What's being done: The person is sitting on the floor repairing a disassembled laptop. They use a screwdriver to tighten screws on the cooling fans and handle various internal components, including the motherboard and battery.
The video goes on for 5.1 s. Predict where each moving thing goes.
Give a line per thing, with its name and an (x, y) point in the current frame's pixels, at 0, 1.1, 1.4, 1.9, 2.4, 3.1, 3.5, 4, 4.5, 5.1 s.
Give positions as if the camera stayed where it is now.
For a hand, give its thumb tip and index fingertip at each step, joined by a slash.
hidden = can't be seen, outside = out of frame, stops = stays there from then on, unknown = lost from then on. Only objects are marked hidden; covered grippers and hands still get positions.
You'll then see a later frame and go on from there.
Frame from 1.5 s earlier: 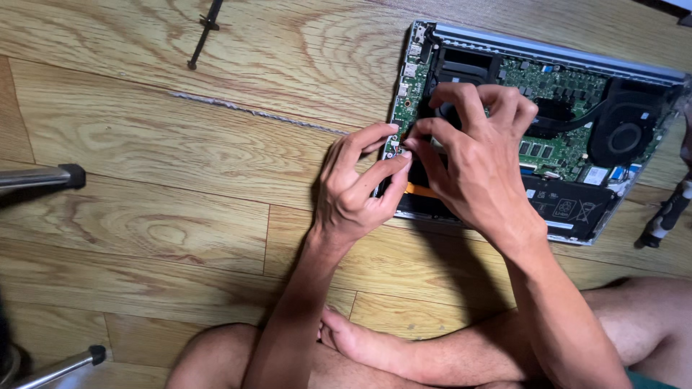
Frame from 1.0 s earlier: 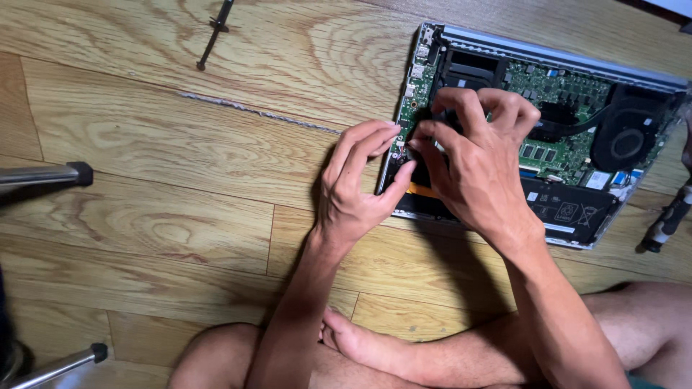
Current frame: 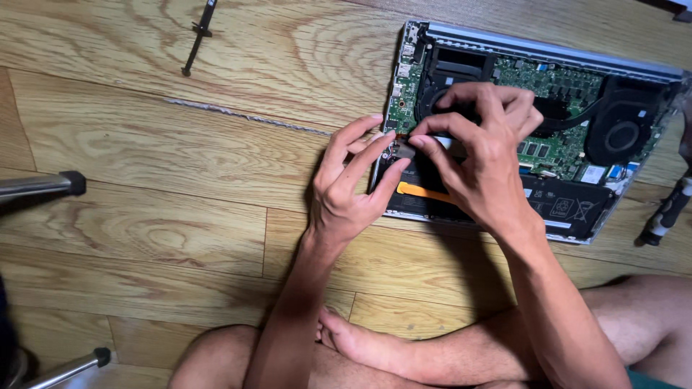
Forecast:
thin black laptop cable with connector: (405, 144) (411, 144) (416, 147) (412, 158) (434, 158) (428, 131) (425, 121) (434, 121) (426, 117) (421, 104)
left hand: (405, 159)/(391, 135) (409, 156)/(408, 143) (409, 152)/(410, 144) (417, 164)/(416, 147) (445, 163)/(433, 150) (431, 149)/(421, 144) (422, 148)/(419, 149) (412, 145)/(419, 144) (395, 141)/(405, 135) (389, 124)/(390, 118)
right hand: (410, 136)/(418, 130) (417, 147)/(419, 138) (418, 155)/(429, 134) (498, 151)/(495, 144) (463, 172)/(466, 161) (449, 150)/(449, 141) (444, 147)/(440, 137) stops

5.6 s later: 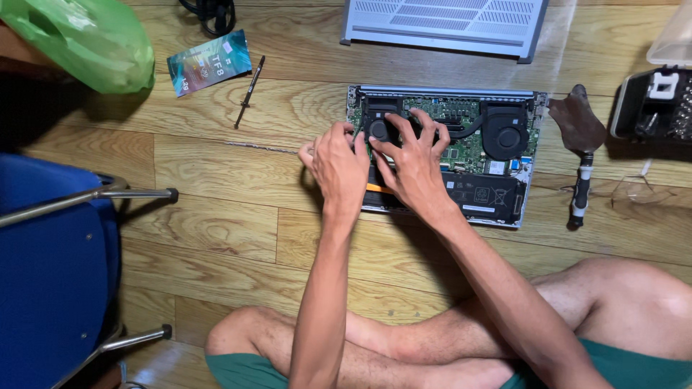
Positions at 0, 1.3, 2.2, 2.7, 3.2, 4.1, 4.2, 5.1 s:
left hand: (361, 137)/(353, 132) (359, 119)/(358, 120) (362, 119)/(362, 117) (365, 121)/(367, 112) (364, 121)/(365, 112) (363, 120)/(361, 118) stops

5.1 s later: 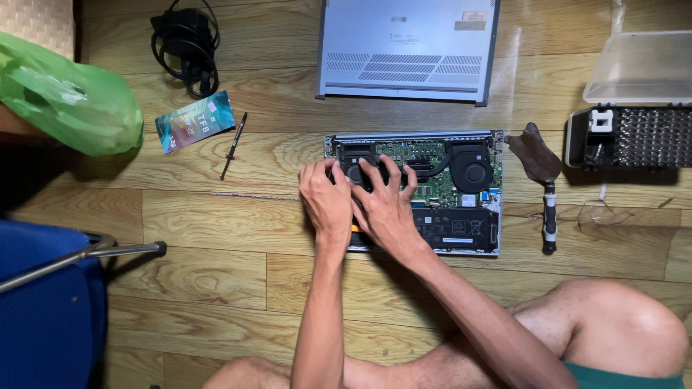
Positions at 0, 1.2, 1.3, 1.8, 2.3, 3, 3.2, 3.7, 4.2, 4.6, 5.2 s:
gray and black precision screwdriver: (549, 216) (549, 216) (549, 216) (549, 216) (549, 216) (549, 216) (549, 216) (549, 216) (549, 216) (549, 216) (531, 208)
thin black laptop cable with connector: hidden hidden hidden hidden hidden (335, 157) (334, 160) (332, 173) (329, 185) stops
left hand: (337, 166)/(335, 162) (339, 169)/(333, 171) (340, 168)/(334, 169) (335, 166)/(338, 173) (335, 164)/(333, 170) (331, 161)/(328, 163) (331, 173)/(327, 163) (332, 196)/(329, 182) (366, 194)/(342, 182) (341, 202)/(315, 186) (464, 249)/(446, 224)
right hand: (351, 199)/(351, 187) (355, 192)/(351, 174) (356, 194)/(351, 173) (357, 195)/(351, 172) (354, 194)/(350, 170) (351, 192)/(350, 170) (353, 194)/(351, 173) (375, 177)/(375, 166) (391, 179)/(393, 172) (415, 189)/(421, 180) (509, 228)/(533, 214)

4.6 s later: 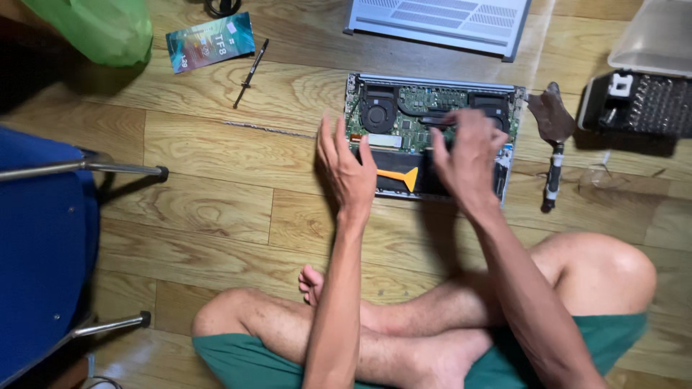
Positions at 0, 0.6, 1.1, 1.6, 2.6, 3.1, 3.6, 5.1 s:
gray and black precision screwdriver: (554, 176) (542, 169) (544, 180) (564, 191) (506, 152) (429, 82) (387, 86) (343, 83)
dark plastic film sheet: (552, 115) (552, 115) (543, 146) (537, 122) (566, 130) stops
left hand: (363, 137)/(341, 116) (475, 195)/(463, 169) (530, 184)/(524, 160) (542, 141)/(516, 124) (460, 126)/(459, 114) (365, 126)/(346, 102) (364, 122)/(348, 100) (373, 136)/(357, 111)
right hand: (435, 134)/(443, 125) (515, 185)/(540, 172) (524, 179)/(548, 172) (540, 201)/(570, 184) (499, 161)/(512, 151) (412, 86)/(427, 68) (393, 85)/(409, 81) (343, 88)/(353, 83)

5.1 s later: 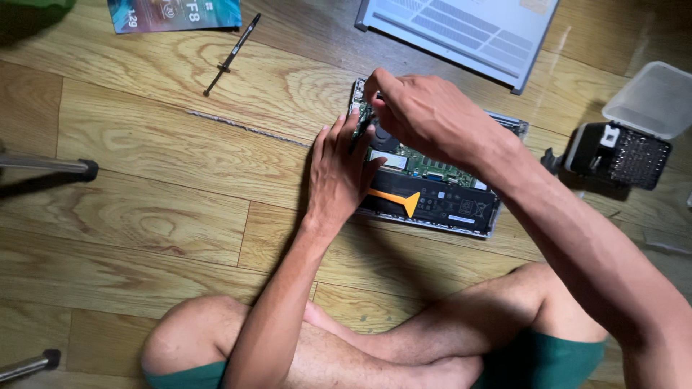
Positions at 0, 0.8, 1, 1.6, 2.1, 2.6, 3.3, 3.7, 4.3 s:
gray and black precision screwdriver: (376, 102) (388, 105) (387, 102) (391, 110) (383, 102) (378, 98) (385, 113) (389, 110) (457, 138)
left hand: (386, 158)/(371, 128) (386, 160)/(374, 127) (390, 161)/(377, 128) (385, 165)/(355, 114) (389, 169)/(358, 119) (389, 169)/(359, 118) (390, 170)/(360, 118) (389, 168)/(363, 118) (393, 144)/(381, 119)
right hand: (372, 106)/(384, 101) (387, 114)/(389, 104) (380, 101)/(404, 91) (380, 120)/(389, 92) (389, 106)/(382, 86) (374, 94)/(395, 93) (385, 121)/(387, 91) (385, 137)/(400, 102) (477, 135)/(485, 135)

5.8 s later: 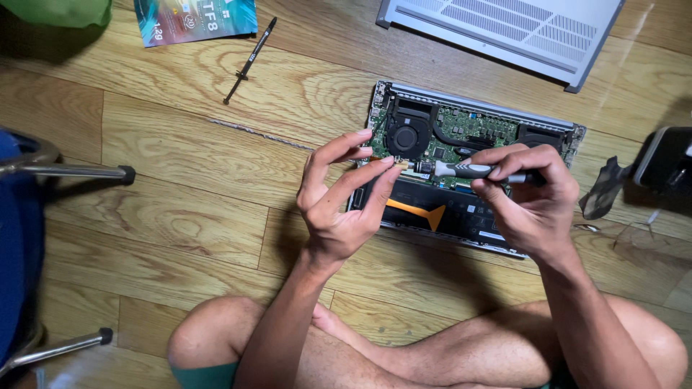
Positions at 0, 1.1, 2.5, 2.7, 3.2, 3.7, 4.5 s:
gray and black precision screwdriver: (465, 171) (501, 87) (507, 89) stops
left hand: (396, 167)/(389, 162) (405, 165)/(395, 133) (404, 164)/(396, 130) stops
right hand: (476, 181)/(501, 174) (518, 98)/(524, 83) (418, 173)/(427, 139) (419, 174)/(426, 139) (421, 173)/(427, 139) (417, 176)/(426, 141) (489, 136)/(496, 113)

